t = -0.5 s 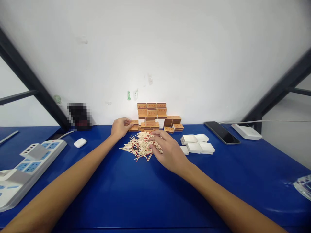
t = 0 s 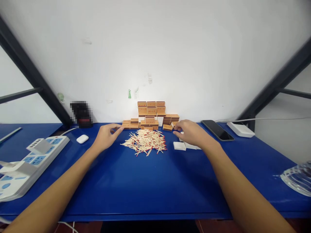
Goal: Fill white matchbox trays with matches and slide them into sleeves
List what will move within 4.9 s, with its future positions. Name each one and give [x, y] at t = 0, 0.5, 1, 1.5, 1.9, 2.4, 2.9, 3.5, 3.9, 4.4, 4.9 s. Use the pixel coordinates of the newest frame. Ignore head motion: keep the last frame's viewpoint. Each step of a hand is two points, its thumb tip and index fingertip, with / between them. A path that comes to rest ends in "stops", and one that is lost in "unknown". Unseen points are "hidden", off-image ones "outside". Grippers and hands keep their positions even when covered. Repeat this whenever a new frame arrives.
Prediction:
white matchbox tray: [179, 146] [175, 152] [152, 163] [152, 163] [151, 161] [150, 161] [150, 161] [150, 161] [150, 160] [150, 161] [150, 158]
red-tipped match: hidden hidden hidden hidden hidden hidden [160, 155] [155, 153] [151, 163] hidden hidden
left hand: [124, 128]/[123, 130] [132, 140]/[131, 141] [143, 153]/[142, 154] [151, 172]/[153, 156] [149, 169]/[149, 159] [149, 167]/[148, 158] [149, 168]/[148, 159] [149, 167]/[148, 159] [149, 168]/[148, 158] [149, 168]/[148, 159] [148, 164]/[149, 155]
right hand: [174, 132]/[175, 133] [175, 156]/[173, 150] [157, 144]/[160, 145] [164, 148]/[163, 148] [162, 150]/[159, 150] [163, 146]/[164, 149] [162, 151]/[162, 150] [158, 154]/[159, 155] [158, 149]/[159, 151] [162, 149]/[163, 151] [156, 147]/[156, 150]

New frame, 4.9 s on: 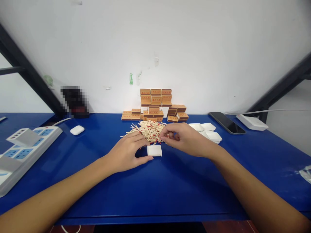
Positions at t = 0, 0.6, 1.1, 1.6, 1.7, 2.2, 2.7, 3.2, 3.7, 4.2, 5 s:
white matchbox tray: [155, 151] [154, 151] [155, 154] [154, 154] [154, 155] [156, 158] stops
red-tipped match: [162, 138] [156, 150] [156, 155] [155, 156] [155, 156] [157, 162] hidden hidden hidden hidden hidden
left hand: [153, 157]/[153, 148] [154, 157]/[153, 148] [156, 161]/[153, 152] [156, 162]/[153, 153] [156, 162]/[153, 153] [155, 166]/[153, 155] stops
right hand: [162, 138]/[163, 142] [158, 152]/[155, 154] [158, 158]/[157, 161] [159, 160]/[158, 161] [158, 159]/[158, 161] [167, 132]/[169, 135] [172, 133]/[173, 136] [174, 137]/[177, 140] [177, 137]/[179, 140] [178, 138]/[182, 141] [172, 140]/[174, 141]

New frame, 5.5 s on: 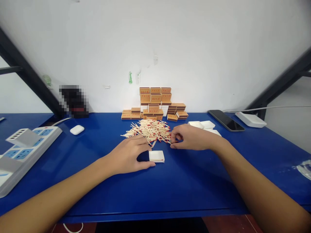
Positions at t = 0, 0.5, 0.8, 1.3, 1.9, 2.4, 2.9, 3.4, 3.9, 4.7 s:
red-tipped match: [171, 143] [173, 145] [161, 149] [156, 155] [156, 155] [156, 155] [156, 155] [156, 155] [156, 155] hidden
red-tipped match: hidden hidden hidden [174, 145] [178, 151] [175, 152] hidden hidden hidden hidden
small bunch of matches: hidden hidden hidden hidden hidden hidden [172, 140] [173, 141] [174, 139] [155, 155]
right hand: [172, 146]/[177, 145] [178, 144]/[180, 145] [167, 151]/[168, 153] [168, 141]/[172, 143] [183, 149]/[178, 154] [174, 151]/[178, 149] [173, 144]/[175, 141] [179, 147]/[181, 146] [177, 143]/[178, 143] [161, 155]/[165, 158]

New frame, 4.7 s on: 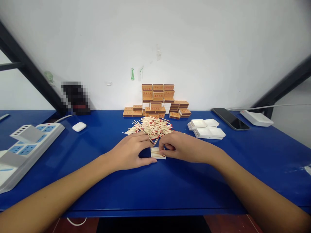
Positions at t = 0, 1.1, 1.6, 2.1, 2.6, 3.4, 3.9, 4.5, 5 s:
white matchbox tray: [158, 153] [158, 153] [157, 147] [158, 151] [158, 150] [159, 153] stops
red-tipped match: hidden hidden hidden hidden hidden [173, 141] [178, 144] [158, 153] [158, 152]
left hand: [157, 161]/[153, 151] [157, 161]/[154, 151] [156, 154]/[154, 144] [158, 158]/[151, 148] [156, 157]/[151, 148] [157, 161]/[153, 150] stops
right hand: [164, 153]/[167, 156] [161, 152]/[165, 155] [164, 146]/[164, 149] [163, 150]/[166, 153] [164, 150]/[167, 154] [179, 143]/[182, 144] [185, 146]/[187, 147] [161, 151]/[163, 154] [161, 151]/[164, 155]

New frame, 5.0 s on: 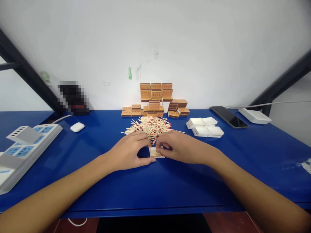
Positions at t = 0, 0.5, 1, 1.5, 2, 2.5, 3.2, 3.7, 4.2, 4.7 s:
red-tipped match: hidden [169, 155] [173, 154] [156, 151] [157, 153] hidden hidden hidden hidden hidden
small bunch of matches: hidden hidden hidden hidden hidden [170, 134] [173, 135] [173, 135] [156, 149] [154, 150]
right hand: [159, 150]/[163, 154] [173, 156]/[176, 156] [176, 154]/[175, 153] [159, 152]/[160, 153] [169, 132]/[168, 131] [172, 133]/[173, 134] [176, 137]/[178, 136] [180, 138]/[180, 136] [165, 151]/[165, 149] [162, 149]/[163, 145]

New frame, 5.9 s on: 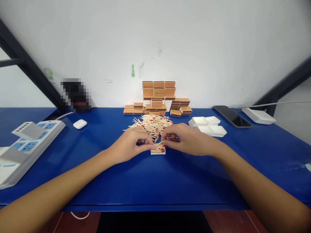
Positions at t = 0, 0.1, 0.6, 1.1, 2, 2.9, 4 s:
left hand: [158, 148]/[153, 148] [158, 147]/[154, 147] [158, 145]/[154, 144] [158, 144]/[155, 144] [151, 149]/[148, 152] [157, 153]/[154, 149] [151, 153]/[151, 155]

